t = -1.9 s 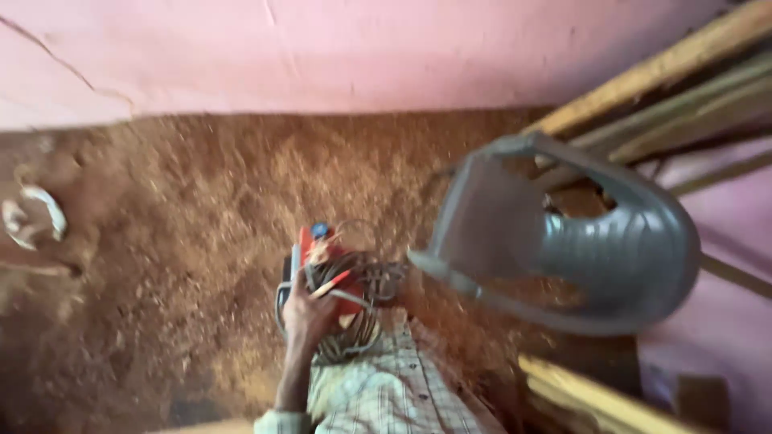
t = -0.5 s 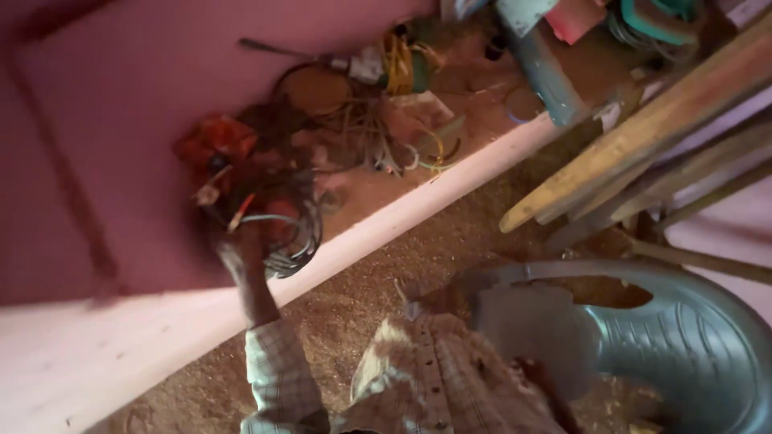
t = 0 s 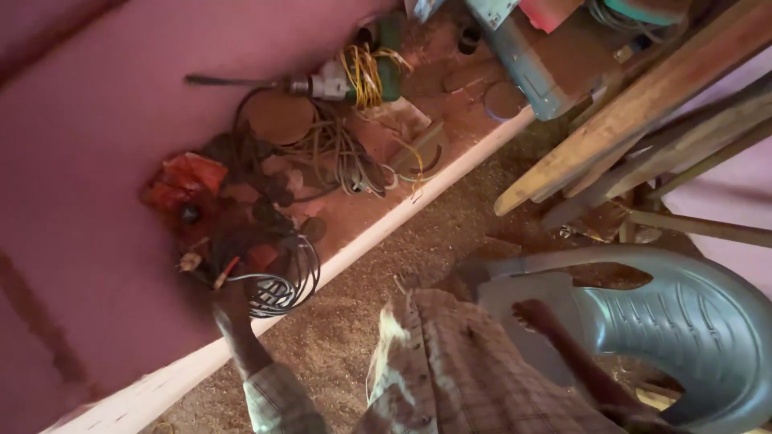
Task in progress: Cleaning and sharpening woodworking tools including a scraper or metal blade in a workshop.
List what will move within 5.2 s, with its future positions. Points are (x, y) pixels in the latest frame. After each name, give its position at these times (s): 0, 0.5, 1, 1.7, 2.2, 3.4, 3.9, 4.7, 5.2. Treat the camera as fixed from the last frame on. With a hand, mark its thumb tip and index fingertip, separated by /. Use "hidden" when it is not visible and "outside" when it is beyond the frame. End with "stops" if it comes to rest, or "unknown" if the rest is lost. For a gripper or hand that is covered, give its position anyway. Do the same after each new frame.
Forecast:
red electric planer with coiled cord: (223, 235) (228, 228) (226, 219) (222, 222) (216, 212) (197, 227) (213, 250) stops
flat metal scraper blade: hidden hidden hidden hidden hidden (280, 169) (317, 208) (328, 276) (334, 275)
left hand: (252, 243)/(223, 248) (258, 264)/(221, 289) (270, 248)/(199, 278) (252, 265)/(208, 279) (196, 253)/(178, 254) (210, 260)/(161, 274) (288, 279)/(280, 264) (319, 293)/(329, 291) (323, 298)/(337, 291)
right hand: (517, 304)/(510, 307) (490, 215)/(495, 215) (421, 101)/(425, 95) (257, 245)/(272, 207) (107, 330)/(83, 294) (297, 198)/(304, 192) (324, 193)/(322, 186) (337, 248)/(341, 255) (337, 250)/(351, 253)

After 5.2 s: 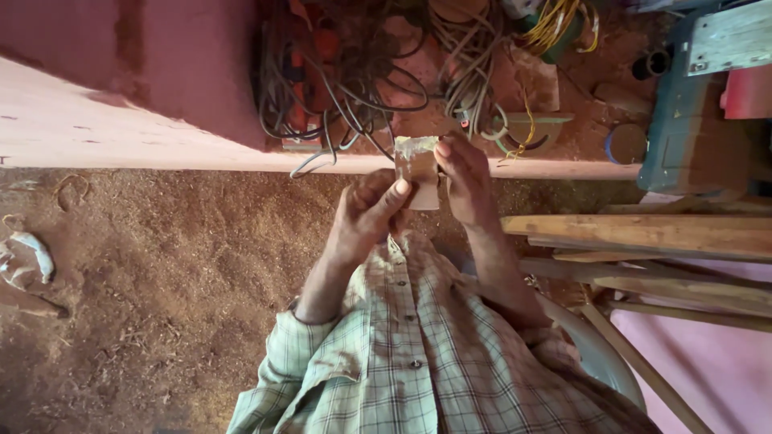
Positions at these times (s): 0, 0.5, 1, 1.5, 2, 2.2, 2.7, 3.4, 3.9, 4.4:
flat metal scraper blade: (417, 171) (399, 160) (405, 164) (393, 209) (277, 229) (319, 222) (348, 233) (351, 251) (385, 227) (386, 243)
left hand: (399, 183)/(407, 187) (404, 203)/(389, 168) (385, 198)/(371, 158) (387, 223)/(387, 198) (256, 229)/(287, 225) (294, 236)/(318, 230) (343, 245)/(360, 239) (350, 255)/(350, 242) (376, 253)/(362, 195) (358, 233)/(357, 220)
right hand: (440, 151)/(443, 164) (432, 153)/(432, 169) (439, 172)/(428, 181) (404, 208)/(406, 213) (576, 183)/(571, 186) (516, 179)/(516, 182) (390, 227)/(386, 221) (383, 246)/(372, 258) (410, 243)/(405, 236) (408, 239)/(403, 230)

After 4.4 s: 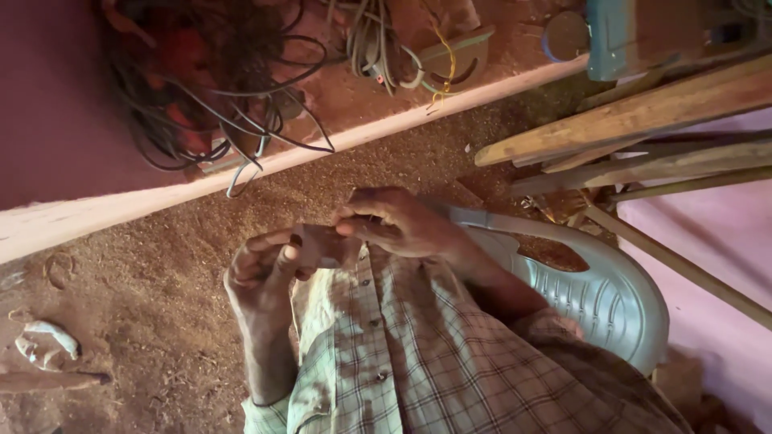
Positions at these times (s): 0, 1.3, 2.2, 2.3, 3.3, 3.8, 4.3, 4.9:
flat metal scraper blade: (323, 246) (254, 312) outside outside outside outside outside outside
left hand: (290, 247)/(286, 232) (239, 304)/(245, 284) outside outside outside outside outside outside
right hand: (343, 234)/(337, 226) (259, 283)/(257, 272) outside outside outside outside outside outside

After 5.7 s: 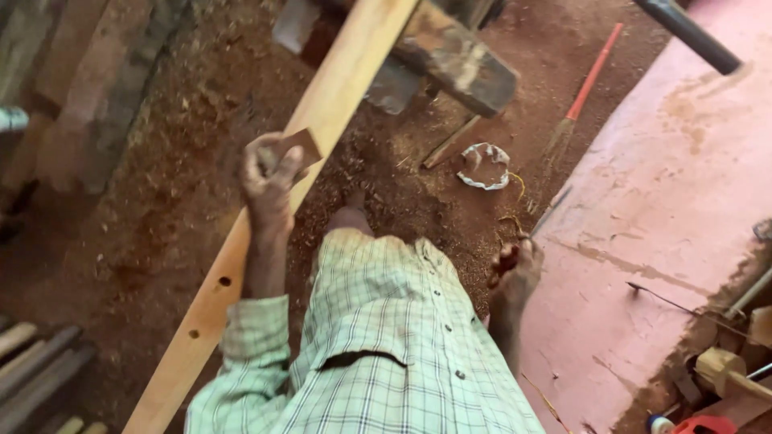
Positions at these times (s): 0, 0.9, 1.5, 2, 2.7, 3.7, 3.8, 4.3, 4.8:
flat metal scraper blade: (293, 152) (452, 93) (510, 89) (512, 93) (518, 81) stops
metal file with red handle: (533, 231) (471, 179) (521, 161) (513, 127) (523, 112) (520, 118) (520, 119) (516, 116) (515, 113)
left hand: (297, 151)/(280, 140) (453, 88)/(453, 68) (513, 88)/(512, 72) (513, 87)/(522, 78) (522, 89)/(528, 67) (527, 82)/(523, 76) (525, 82)/(523, 77) stops
right hand: (528, 245)/(521, 238) (462, 191)/(459, 182) (520, 164)/(514, 154) (510, 124)/(505, 123) (515, 104)/(518, 107) (517, 122)/(528, 116) (518, 123)/(526, 119) (511, 109)/(513, 112) (510, 109)/(513, 108)

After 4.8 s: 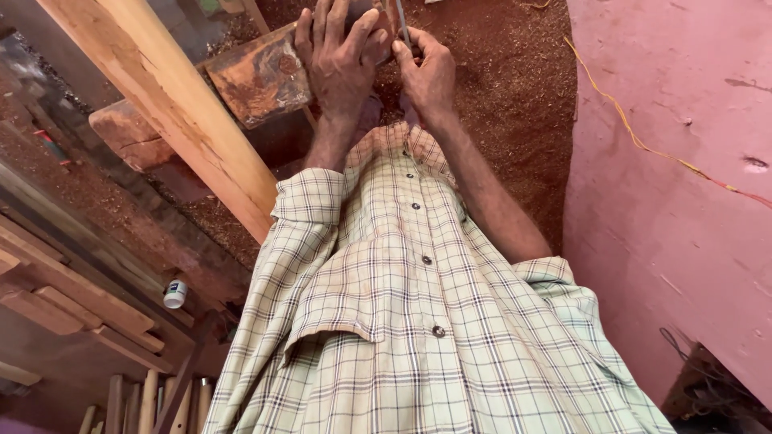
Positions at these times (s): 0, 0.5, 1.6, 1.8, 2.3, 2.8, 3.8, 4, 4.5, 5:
metal file with red handle: (407, 39) (401, 43) (399, 35) (393, 17) (405, 40) (400, 30) (413, 43) (409, 45) stops
left hand: (383, 29)/(371, 12) (389, 25)/outside (380, 20)/(371, 16) (371, 18)/(369, 10) (380, 24)/(373, 17) stops
right hand: (398, 44)/(399, 31) (408, 58)/(408, 29) (406, 53)/(409, 26) (400, 37)/(399, 20) (412, 47)/(408, 27) (393, 31)/(400, 34) (408, 34)/(400, 36) (410, 44)/(400, 26) (406, 30)/(395, 38) (404, 40)/(404, 51)

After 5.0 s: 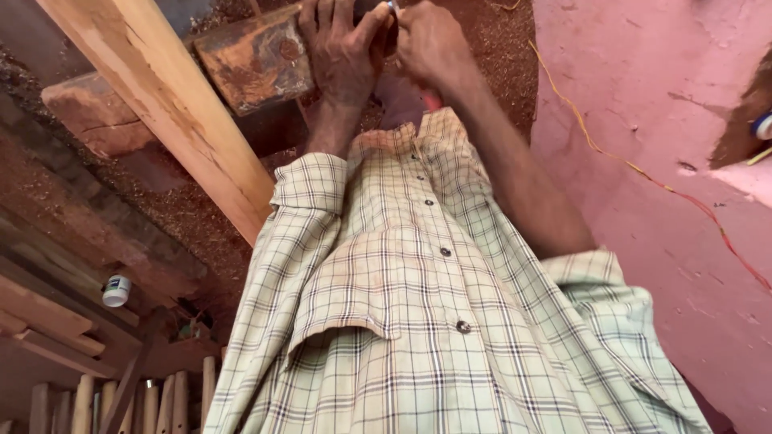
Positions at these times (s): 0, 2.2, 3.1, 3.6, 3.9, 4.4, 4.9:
flat metal scraper blade: (385, 17) hidden hidden hidden hidden (392, 33) (382, 27)
metal file with red handle: (408, 39) (426, 89) (432, 91) (440, 101) (432, 74) (459, 64) (458, 81)
right hand: (407, 32)/(405, 42) (412, 37)/(413, 44) (412, 38)/(405, 45) (420, 46)/(409, 41) (422, 45)/(408, 37) (462, 52)/(458, 34) (465, 68)/(456, 54)

